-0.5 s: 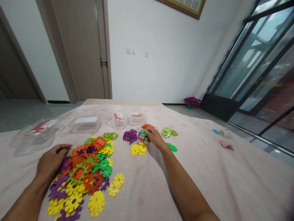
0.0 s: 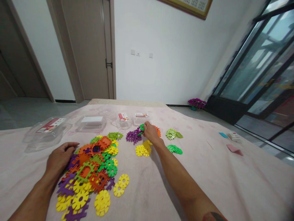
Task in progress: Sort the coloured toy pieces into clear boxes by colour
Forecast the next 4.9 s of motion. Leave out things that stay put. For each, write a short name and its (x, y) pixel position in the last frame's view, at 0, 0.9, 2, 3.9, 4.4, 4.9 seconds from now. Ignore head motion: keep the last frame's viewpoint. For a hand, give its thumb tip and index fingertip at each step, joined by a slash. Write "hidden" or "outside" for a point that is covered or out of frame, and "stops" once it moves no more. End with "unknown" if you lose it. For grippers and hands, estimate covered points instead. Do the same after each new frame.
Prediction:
green round snowflake piece: (142, 128) (167, 150) stops
orange square toy piece: (104, 142) (104, 142) (105, 140) (153, 129) stops
right hand: (145, 125)/(143, 127) (176, 137)/(175, 141) (110, 144)/(106, 140) (174, 128)/(177, 124) (153, 132)/(157, 127) (135, 135)/(132, 134)

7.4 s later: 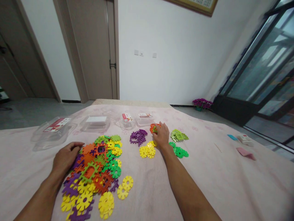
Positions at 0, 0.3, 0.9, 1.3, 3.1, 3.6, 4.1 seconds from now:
lime green toy piece: (156, 129) (158, 130) (158, 130) (158, 130) (155, 131) (175, 133) (176, 135)
lime green toy piece: (116, 138) (116, 138) (114, 138) (123, 133) (180, 136) stops
right hand: (154, 133)/(154, 125) (128, 139)/(122, 135) (116, 144)/(116, 142) (128, 134)/(126, 133) (155, 131)/(155, 128) (178, 133)/(180, 127) (126, 149)/(121, 145)

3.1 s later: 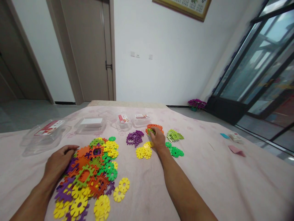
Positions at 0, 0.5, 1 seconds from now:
lime green toy piece: (151, 131) (171, 133) (172, 135)
right hand: (152, 132)/(151, 129) (174, 133)/(175, 127) (122, 150)/(117, 146)

